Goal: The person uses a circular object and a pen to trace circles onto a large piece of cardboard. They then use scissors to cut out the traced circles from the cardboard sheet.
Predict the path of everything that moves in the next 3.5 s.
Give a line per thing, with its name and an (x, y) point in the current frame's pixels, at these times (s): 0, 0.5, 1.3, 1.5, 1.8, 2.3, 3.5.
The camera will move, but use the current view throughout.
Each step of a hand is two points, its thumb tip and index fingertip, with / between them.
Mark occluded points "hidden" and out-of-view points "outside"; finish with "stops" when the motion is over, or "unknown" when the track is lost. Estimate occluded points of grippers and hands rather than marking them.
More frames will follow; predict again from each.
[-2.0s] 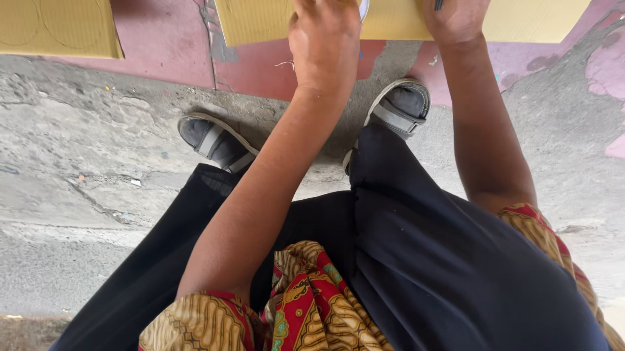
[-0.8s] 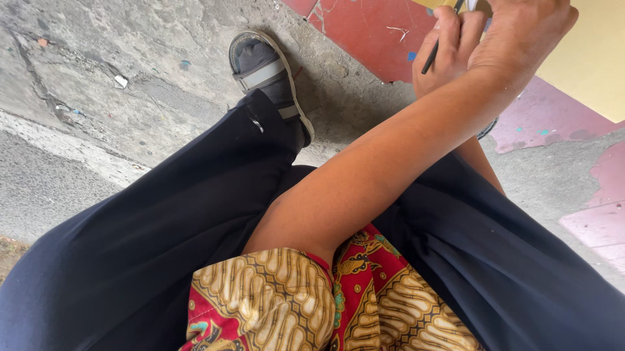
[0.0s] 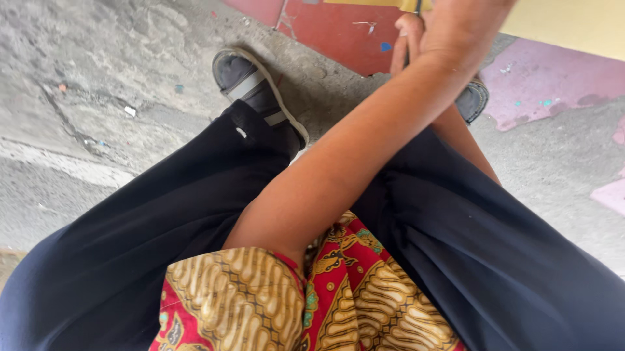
black pen: (414, 20) (436, 68) hidden hidden hidden (597, 22) outside
large yellow cardboard sheet with traced circles: (557, 21) (557, 21) (557, 21) (555, 12) (532, 8) (502, 3) outside
left hand: (446, 17)/outside outside (440, 11)/outside outside unknown
right hand: (405, 19)/(412, 1) (430, 53)/(433, 39) unknown

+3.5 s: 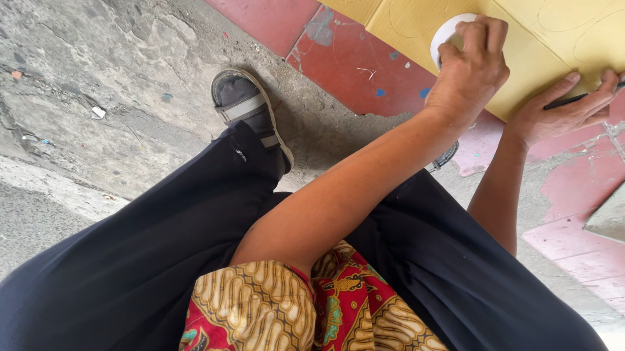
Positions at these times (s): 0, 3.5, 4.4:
white tape roll: (459, 42) (456, 54) (452, 46)
black pen: (581, 97) hidden (407, 76)
left hand: (460, 57)/(468, 37) (434, 55)/(455, 40) (437, 54)/(440, 49)

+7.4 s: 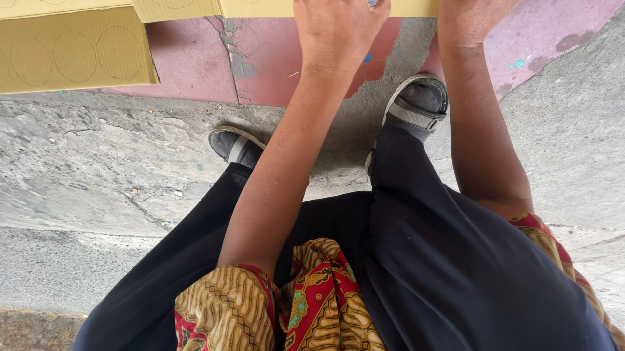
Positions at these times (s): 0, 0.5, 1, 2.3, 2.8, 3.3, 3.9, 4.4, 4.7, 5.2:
black pen: hidden outside outside hidden outside outside outside (414, 55) (369, 10) (367, 4)
large yellow cardboard sheet with traced circles: hidden (311, 13) outside stops

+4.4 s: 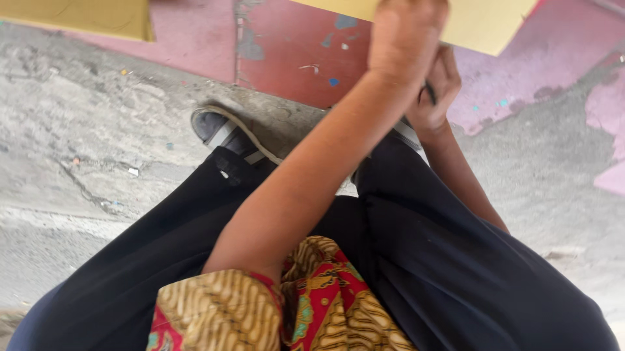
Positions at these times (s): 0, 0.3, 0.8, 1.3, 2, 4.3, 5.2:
white tape roll: (425, 0) outside outside outside outside hidden outside
black pen: (429, 88) (388, 36) (386, 30) (401, 79) (426, 54) outside hidden
left hand: (418, 11)/(427, 5) (422, 11)/(435, 2) (421, 2)/(428, 0) (403, 3)/(405, 3) (405, 18)/outside outside outside
right hand: (415, 72)/(418, 53) (387, 30)/(396, 8) (365, 38)/(369, 19) (387, 65)/(391, 48) (418, 57)/(419, 55) outside outside

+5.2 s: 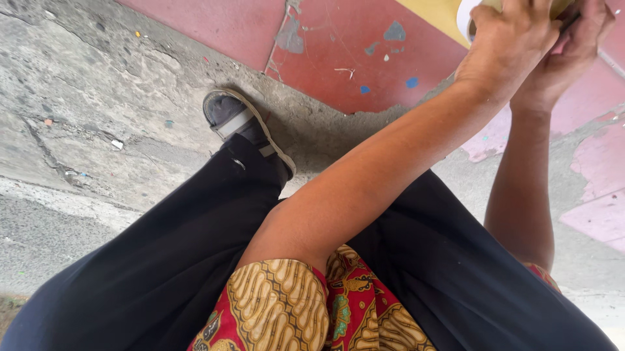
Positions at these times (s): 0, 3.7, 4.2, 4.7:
white tape roll: (480, 18) hidden hidden (480, 5)
black pen: hidden hidden (544, 75) (447, 36)
left hand: (525, 16)/(514, 15) (488, 21)/(481, 29) (480, 26)/(476, 32) (514, 11)/(510, 7)

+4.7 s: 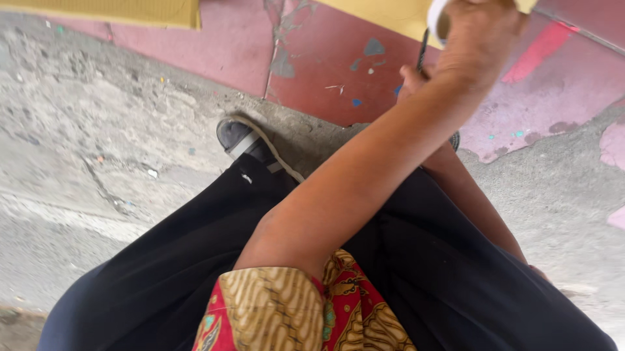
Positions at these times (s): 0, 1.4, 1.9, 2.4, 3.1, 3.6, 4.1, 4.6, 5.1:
white tape roll: (451, 20) hidden hidden (425, 14) (203, 170) (246, 165) (523, 16) outside (624, 117)
black pen: (423, 53) (450, 92) hidden hidden (621, 41) (272, 149) (570, 28) outside outside
right hand: (403, 75)/(418, 56) (443, 80)/(442, 73) unknown

